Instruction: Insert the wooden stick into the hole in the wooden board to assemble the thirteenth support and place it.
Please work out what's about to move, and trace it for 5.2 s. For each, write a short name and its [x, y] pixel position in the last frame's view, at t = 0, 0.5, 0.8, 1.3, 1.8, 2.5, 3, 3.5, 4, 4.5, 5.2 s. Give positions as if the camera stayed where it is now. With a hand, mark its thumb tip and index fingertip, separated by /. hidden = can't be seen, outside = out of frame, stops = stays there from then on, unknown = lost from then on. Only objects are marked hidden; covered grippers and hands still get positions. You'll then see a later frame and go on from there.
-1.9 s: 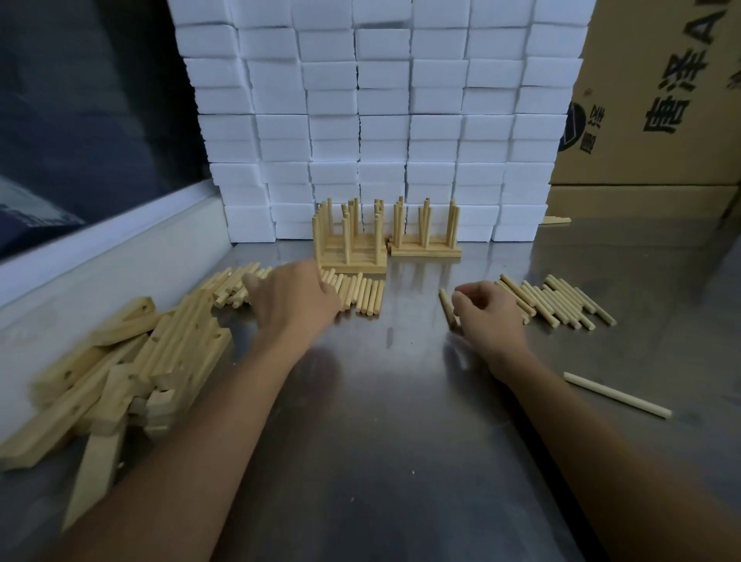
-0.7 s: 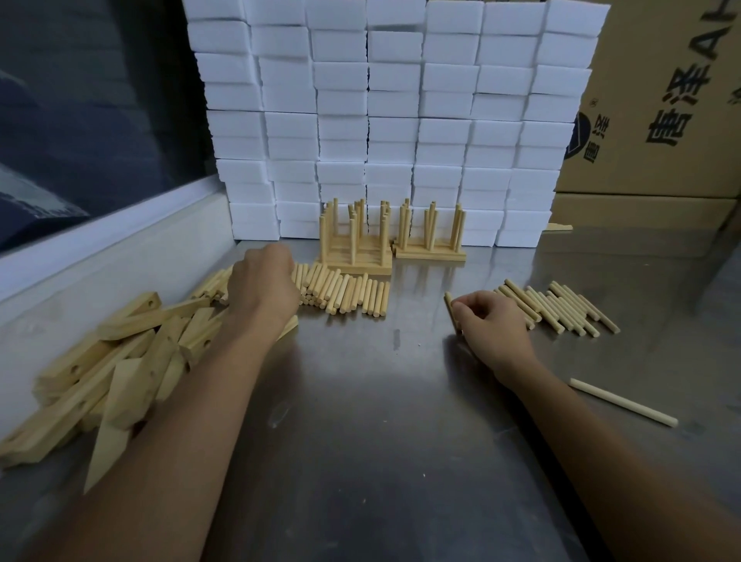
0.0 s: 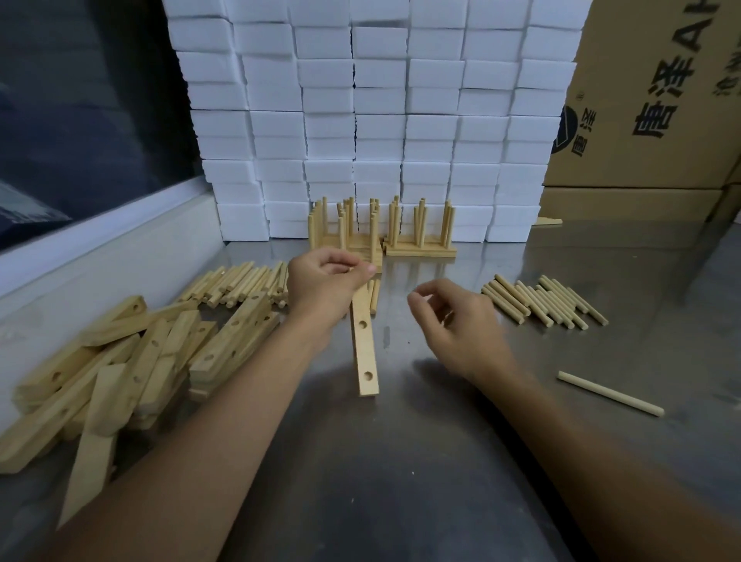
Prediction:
wooden board with holes: [364, 336] [380, 311] [379, 300] [355, 305] [355, 305] [357, 306] [383, 297] [386, 301] [387, 306] [389, 306] [351, 312]
round wooden stick: [445, 317] [425, 320] [412, 321] [432, 319] [448, 317] [438, 310] [436, 289] [429, 292] [432, 300] [433, 300] [358, 242]
left hand: [375, 269]/[361, 263] [385, 260]/[379, 264] [379, 278]/[394, 286] [359, 286]/[375, 292] [362, 290]/[375, 291] [368, 291]/[377, 292] [393, 295]/[391, 315] [393, 302]/[378, 321] [391, 309]/[375, 322] [395, 307]/[380, 323] [353, 306]/[358, 293]
right hand: [411, 294]/[409, 294] [381, 302]/[385, 286] [395, 299]/[388, 290] [403, 317]/[415, 312] [451, 327]/[445, 307] [437, 321]/[431, 306] [424, 277]/[434, 306] [423, 288]/[419, 300] [424, 295]/[425, 315] [423, 285]/[413, 301] [474, 303]/[488, 294]

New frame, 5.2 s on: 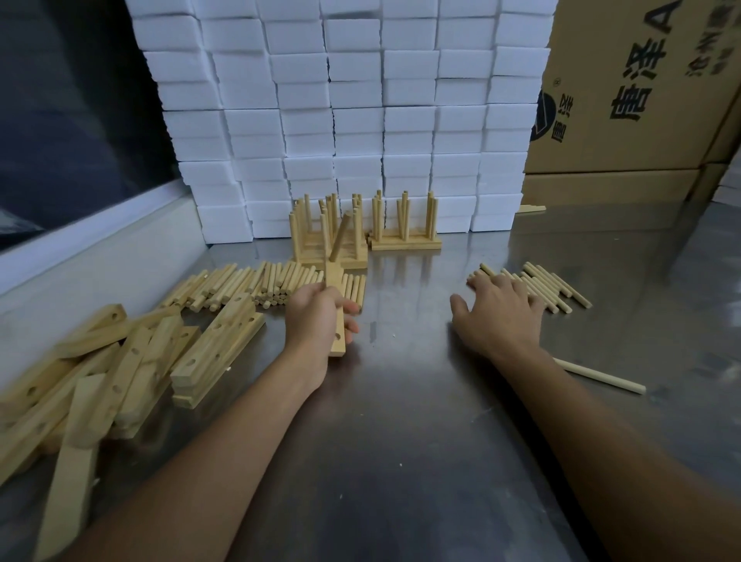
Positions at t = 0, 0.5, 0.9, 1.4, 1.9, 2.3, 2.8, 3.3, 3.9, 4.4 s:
wooden board with holes: [335, 308] [334, 294] [336, 290] [358, 284] [362, 285] [362, 283] [365, 286] [371, 288] [369, 292] [344, 283]
round wooden stick: [339, 238] [342, 222] [345, 224] [381, 229] [390, 233] [394, 236] [405, 245] [426, 263] [425, 273] [383, 243]
round wooden stick: [480, 300] [476, 305] [455, 295] [438, 298] [423, 273] [396, 285] [394, 294] [401, 297] [403, 304] [378, 278]
left hand: [337, 302]/[342, 289] [335, 282]/[345, 290] [340, 284]/[346, 295] [359, 293]/[367, 291] [363, 291]/[367, 283] [364, 292]/[372, 292] [364, 294]/[377, 289] [371, 294]/[381, 295] [371, 300]/[380, 302] [346, 291]/[355, 298]
right hand: [459, 292]/[473, 283] [466, 300]/[475, 311] [449, 305]/[447, 293] [400, 279]/[427, 294] [404, 267]/[412, 283] [395, 285]/[389, 274] [387, 295]/[382, 286] [386, 292]/[391, 303] [387, 292]/[383, 300] [458, 296]/[465, 296]

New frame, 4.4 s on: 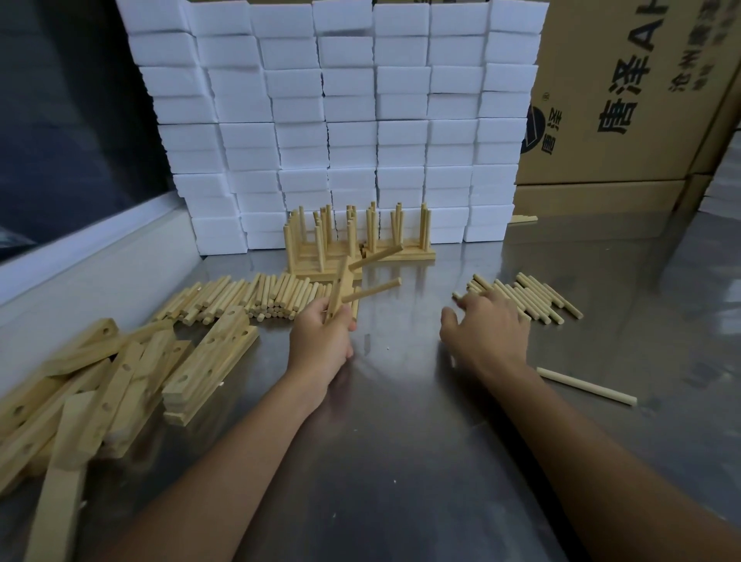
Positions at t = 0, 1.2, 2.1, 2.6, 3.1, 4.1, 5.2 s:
wooden board with holes: [338, 295] [330, 299] [339, 300] [349, 301] [354, 297] [330, 297] [396, 272]
round wooden stick: [376, 256] [328, 226] [344, 232] [362, 235] [380, 240] [316, 243] [370, 242]
round wooden stick: [372, 291] [331, 254] [342, 263] [358, 267] [375, 274] [357, 262] [398, 247]
round wooden stick: [469, 308] [447, 307] [387, 294] [375, 306] [372, 310] [396, 280] [430, 250]
left hand: [340, 304]/[349, 310] [334, 302]/[336, 294] [337, 312]/[360, 305] [343, 314]/[368, 308] [345, 315]/[363, 313] [370, 308]/[372, 310] [335, 323]/[343, 327]
right hand: [452, 307]/[459, 307] [413, 282]/[439, 324] [383, 290]/[375, 298] [368, 308]/[362, 309] [356, 310]/[366, 323] [380, 313]/[378, 313] [426, 279]/[429, 280]

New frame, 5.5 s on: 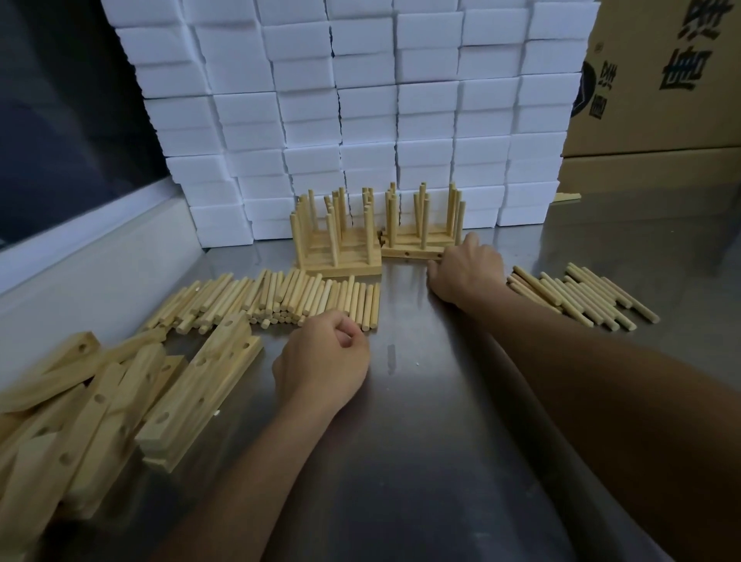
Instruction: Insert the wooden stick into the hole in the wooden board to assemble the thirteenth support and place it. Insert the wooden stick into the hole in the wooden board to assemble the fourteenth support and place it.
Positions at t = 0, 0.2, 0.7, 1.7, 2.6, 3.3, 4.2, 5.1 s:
wooden board with holes: [195, 381] [195, 381] [195, 381] [183, 388] [315, 367] [378, 354] [379, 340] [386, 342]
round wooden stick: [533, 298] [533, 298] [533, 298] [533, 298] [533, 298] [533, 298] [527, 306] [489, 306]
left hand: [353, 334]/[362, 338] [354, 335]/[362, 338] [353, 336]/[363, 340] [283, 337]/[246, 300] [331, 271]/[330, 248] [371, 303]/[389, 302] [377, 304]/[384, 304] [388, 308]/[394, 314]
right hand: [432, 255]/[457, 253] [431, 252]/[457, 251] [436, 263]/[451, 268] [446, 322]/[450, 315] [444, 322]/[447, 315] [446, 323]/[447, 316] [488, 316]/[517, 315] [460, 288]/[466, 306]

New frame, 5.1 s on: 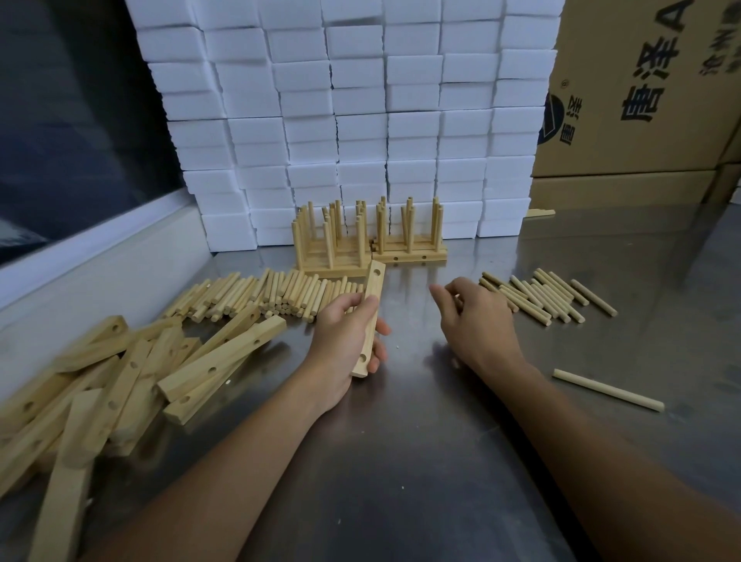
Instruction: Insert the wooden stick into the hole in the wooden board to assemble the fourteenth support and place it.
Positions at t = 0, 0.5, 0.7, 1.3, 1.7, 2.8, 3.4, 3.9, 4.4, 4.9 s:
wooden board with holes: [368, 319] [369, 319] [369, 318] [385, 304] [386, 306] [389, 319] [361, 305] [343, 313] stops
round wooden stick: [460, 300] [463, 280] [454, 287] [446, 290] [430, 292] [441, 304] [413, 284] [349, 244] [356, 249] [353, 243]
round wooden stick: hidden hidden hidden hidden [490, 300] [490, 300] [476, 302] [467, 303] [455, 313] [454, 308]
left hand: [373, 298]/[378, 304] [375, 298]/[378, 303] [373, 299]/[377, 304] [392, 301]/[399, 298] [398, 303]/[413, 300] [396, 323]/[392, 325] [367, 304]/[372, 321] [345, 309]/[356, 300] [347, 308]/[353, 296] [349, 303]/[358, 294]
right hand: [433, 283]/[439, 299] [448, 271]/[449, 282] [440, 283]/[445, 289] [425, 279]/[424, 278] [406, 287]/[407, 290] [420, 299]/[416, 308] [465, 268]/[439, 291] [445, 311]/[462, 322] [452, 323]/[454, 305] [426, 291]/[436, 306]

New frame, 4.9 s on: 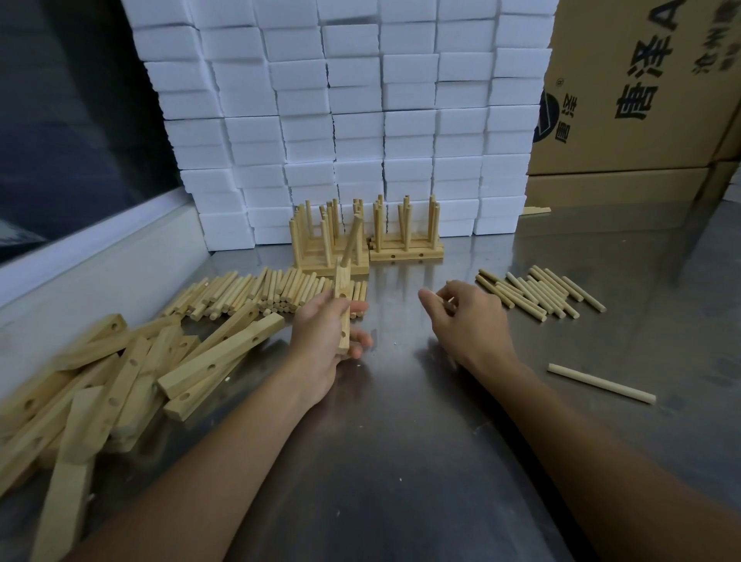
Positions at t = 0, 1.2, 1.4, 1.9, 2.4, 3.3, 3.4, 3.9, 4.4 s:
wooden board with holes: [343, 308] [372, 306] [375, 305] [376, 309] [379, 311] [367, 311] stops
round wooden stick: [351, 241] [384, 243] [391, 245] [398, 255] [404, 256] [385, 248] stops
round wooden stick: [450, 305] [411, 286] [411, 285] [398, 285] [399, 282] [381, 275] stops
round wooden stick: [472, 298] [472, 298] [472, 298] [472, 298] [472, 298] [467, 300] [464, 304] [457, 298] [467, 304]
left hand: [346, 300]/[356, 292] [376, 311]/[389, 306] [378, 310]/[391, 306] [381, 308]/[394, 316] [382, 312]/[397, 318] [369, 311]/[377, 309] stops
right hand: [422, 288]/[433, 302] [399, 282]/[392, 290] [398, 283]/[395, 291] [382, 288]/[388, 291] [381, 282]/[394, 296] [458, 302]/[476, 328] [464, 305]/[477, 327] [460, 316]/[454, 296] [433, 286]/[457, 307]

